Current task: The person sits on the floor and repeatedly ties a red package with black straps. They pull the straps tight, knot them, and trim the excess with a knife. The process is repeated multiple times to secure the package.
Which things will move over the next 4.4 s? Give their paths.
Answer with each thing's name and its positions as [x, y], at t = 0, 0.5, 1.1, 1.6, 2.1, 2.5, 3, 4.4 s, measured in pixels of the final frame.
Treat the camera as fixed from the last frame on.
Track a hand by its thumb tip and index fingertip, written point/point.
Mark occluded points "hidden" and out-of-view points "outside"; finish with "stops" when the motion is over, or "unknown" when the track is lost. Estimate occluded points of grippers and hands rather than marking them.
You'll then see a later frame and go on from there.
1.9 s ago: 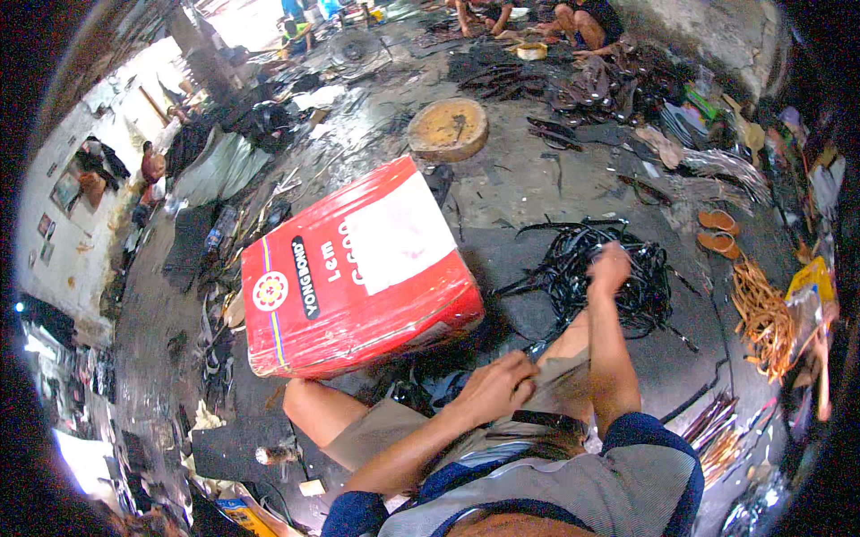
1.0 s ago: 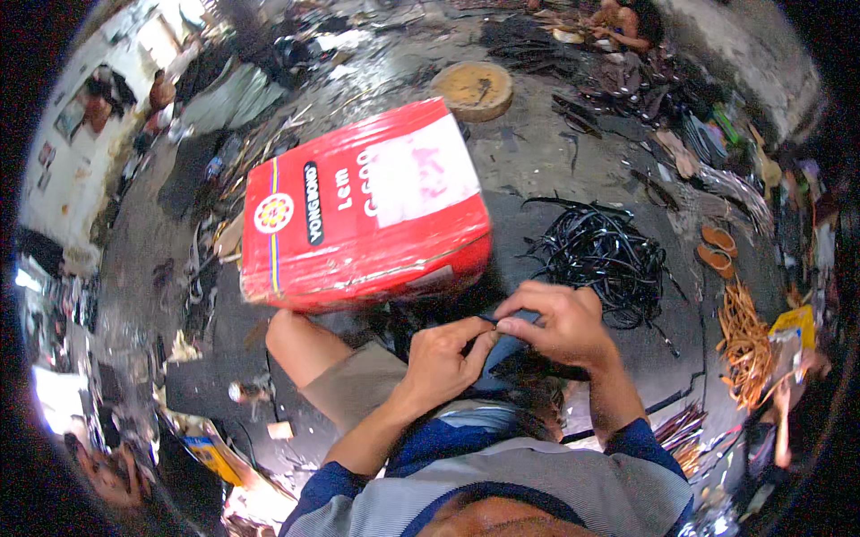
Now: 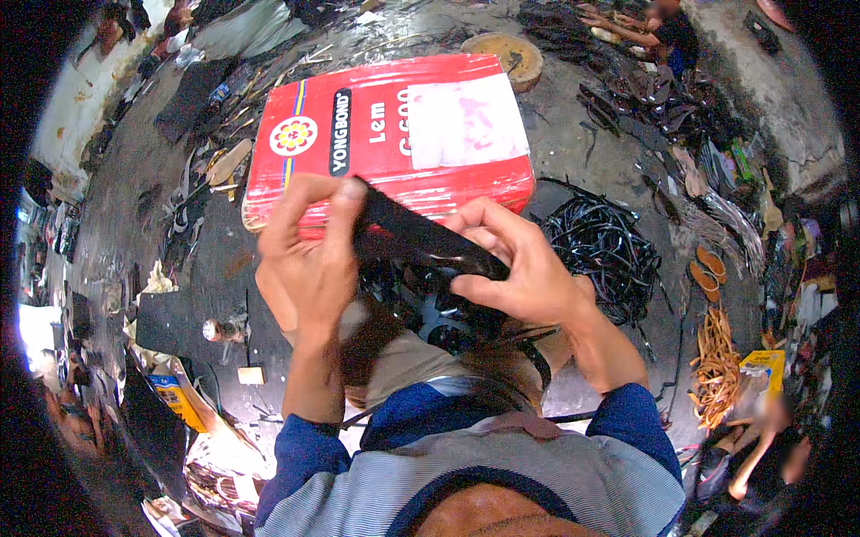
black strap with grey backing: [419, 239] [356, 135] [364, 133] [364, 138] [363, 136] [362, 141] [368, 134] [501, 160]
left hand: [351, 190]/[348, 195] [155, 177]/[163, 179] [479, 126]/[479, 100] [483, 131]/[483, 116] [482, 124]/[480, 116] [481, 123]/[474, 121] [492, 116]/[482, 118] [501, 122]/[502, 119]
right hand: [454, 290]/[444, 231] [516, 142]/[513, 144] [486, 120]/[496, 103] [507, 128]/[506, 113] [510, 125]/[507, 110] [500, 121]/[503, 116] [508, 102]/[516, 122] [498, 205]/[498, 209]

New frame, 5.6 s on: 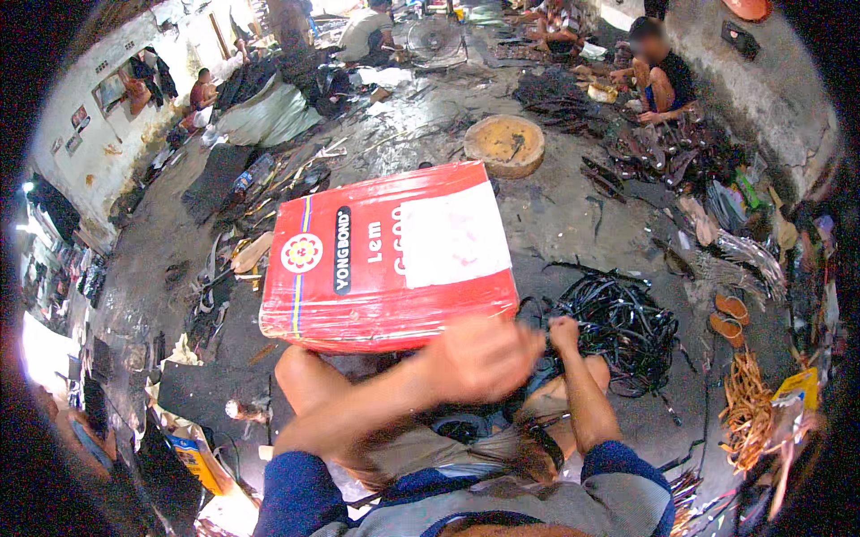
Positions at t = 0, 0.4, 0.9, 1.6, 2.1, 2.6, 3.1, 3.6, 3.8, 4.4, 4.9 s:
black strap with grey backing: hidden hidden [487, 407] [426, 386] [358, 257] [362, 256] [356, 254] [356, 254] [359, 254] [365, 254] [374, 256]
left hand: [523, 356]/[536, 338] [497, 415]/[489, 402] [490, 396]/[480, 398] [349, 396]/[343, 373] [271, 225]/[257, 193] [466, 240]/[462, 227] [468, 245]/[467, 233] [465, 245]/[463, 233] [463, 239]/[460, 235] [476, 231]/[472, 229] [488, 230]/[484, 228]
right hand: [560, 318]/[563, 318] [635, 307]/[636, 308] [500, 432]/[492, 388] [491, 385]/[492, 384] [462, 233]/[463, 217] [483, 237]/[486, 218] [486, 247]/[484, 232] [491, 239]/[489, 225] [486, 234]/[488, 225] [491, 211]/[499, 228] [498, 184]/[502, 205]

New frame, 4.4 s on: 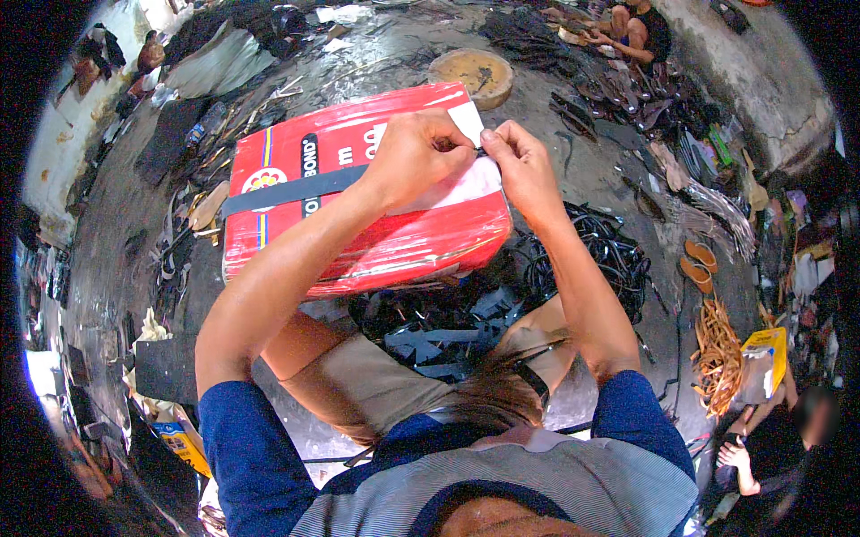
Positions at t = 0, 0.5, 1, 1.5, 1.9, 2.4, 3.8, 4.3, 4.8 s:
black strap with grey backing: [341, 180] [351, 182] [336, 188] [481, 184] [516, 246] [581, 267] hidden hidden hidden
black strap with grey backing: hidden hidden hidden hidden hidden hidden [494, 332] [484, 322] [547, 241]
left hand: [466, 152]/[461, 150] [480, 151]/[475, 149] [472, 149]/[472, 150] [478, 147]/[476, 151] [463, 149]/[469, 149] [566, 294]/[564, 264] [471, 355]/[464, 347] [480, 345]/[476, 317] [461, 351]/[460, 344]
right hand: [482, 132]/[488, 151] [490, 105]/[490, 128] [481, 178]/[483, 183] [498, 243]/[501, 250] [515, 262]/[520, 261] [603, 194]/[607, 189] [539, 320]/[535, 298] [504, 328]/[502, 309] [662, 173]/[661, 172]

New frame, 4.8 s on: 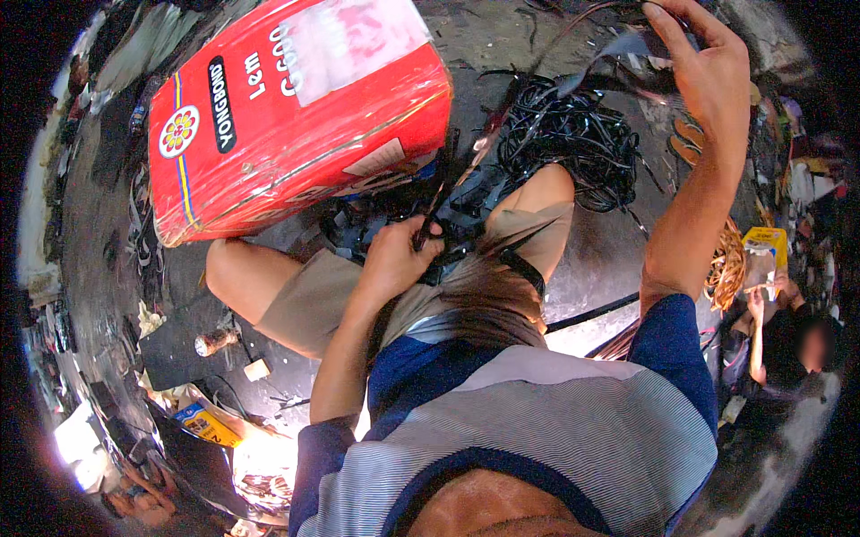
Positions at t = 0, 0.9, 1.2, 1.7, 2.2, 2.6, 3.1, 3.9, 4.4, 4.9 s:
black strap with grey backing: [508, 101] [616, 135] [516, 250] [279, 174] [214, 125] [241, 99] [241, 98] [241, 97] [263, 90] [261, 96]
left hand: [435, 245]/[433, 238] [593, 155]/[588, 158] [513, 253]/[507, 251] [175, 239]/[174, 242] [305, 33]/[294, 0] [365, 39]/[361, 29] [371, 46]/[364, 33] [368, 29]/[361, 33] [401, 15]/[398, 17] [394, 19]/[395, 16]
right hand: [642, 13]/[641, 14] [636, 73]/[639, 70] [574, 124]/[576, 82] [424, 99]/[434, 108] [372, 21]/[374, 12] [385, 24]/[386, 13] [392, 35]/[391, 23] [392, 14]/[405, 5] outside/[437, 20] outside/[418, 8]

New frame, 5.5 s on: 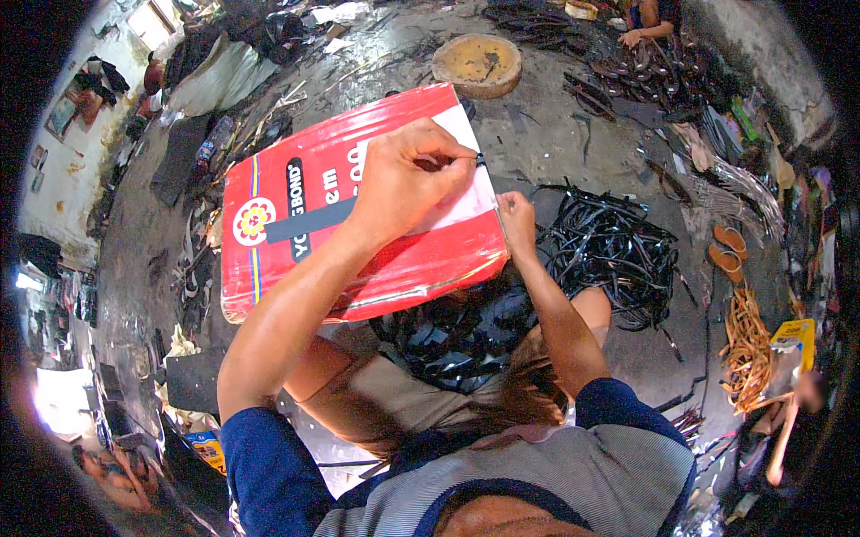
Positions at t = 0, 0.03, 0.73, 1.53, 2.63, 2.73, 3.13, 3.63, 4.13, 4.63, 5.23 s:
black strap with grey backing: [329, 215] [329, 216] [488, 200] [507, 207] [493, 285] [499, 290] [480, 183] [480, 174] [508, 164] [507, 253] hidden
left hand: [462, 163]/[466, 162] [462, 162]/[465, 162] [460, 155]/[460, 157] [448, 161]/[455, 158] [498, 259]/[488, 257] [500, 260]/[491, 259] [463, 190]/[457, 162] [457, 200]/[460, 182] [478, 230]/[489, 161] [479, 240]/[482, 165] [462, 363]/[449, 350]
right hand: [495, 197]/[499, 201] [495, 197]/[499, 201] [510, 230]/[514, 232] [527, 154]/[505, 159] [509, 252]/[503, 270] [511, 256]/[506, 269] [493, 169]/[514, 192] [487, 163]/[502, 186] [529, 172]/[525, 172] [496, 263]/[510, 256] [468, 380]/[471, 360]

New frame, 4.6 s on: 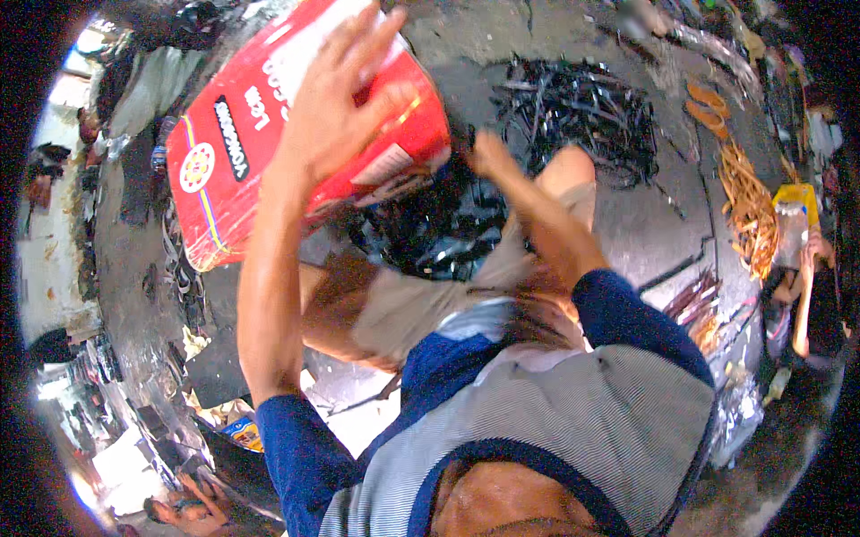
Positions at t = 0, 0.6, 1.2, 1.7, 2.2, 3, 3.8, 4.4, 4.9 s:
black strap with grey backing: hidden [432, 247] [367, 212] [478, 195] [455, 235] [450, 208] [266, 293] [308, 138] [224, 163]
left hand: [395, 102]/[375, 36] [428, 240]/[413, 232] [253, 274]/[250, 288] [477, 210]/[463, 215] [442, 218]/[447, 228] [445, 223]/[443, 227] [357, 320]/[380, 287] [292, 268]/[291, 260] [280, 84]/[262, 61]
right hand: [455, 155]/[467, 145] [442, 258]/[443, 240] [521, 143]/[519, 148] [491, 196]/[483, 199] [460, 224]/[452, 221] [455, 217]/[460, 226] [623, 74]/[627, 85] outside [347, 43]/[343, 27]

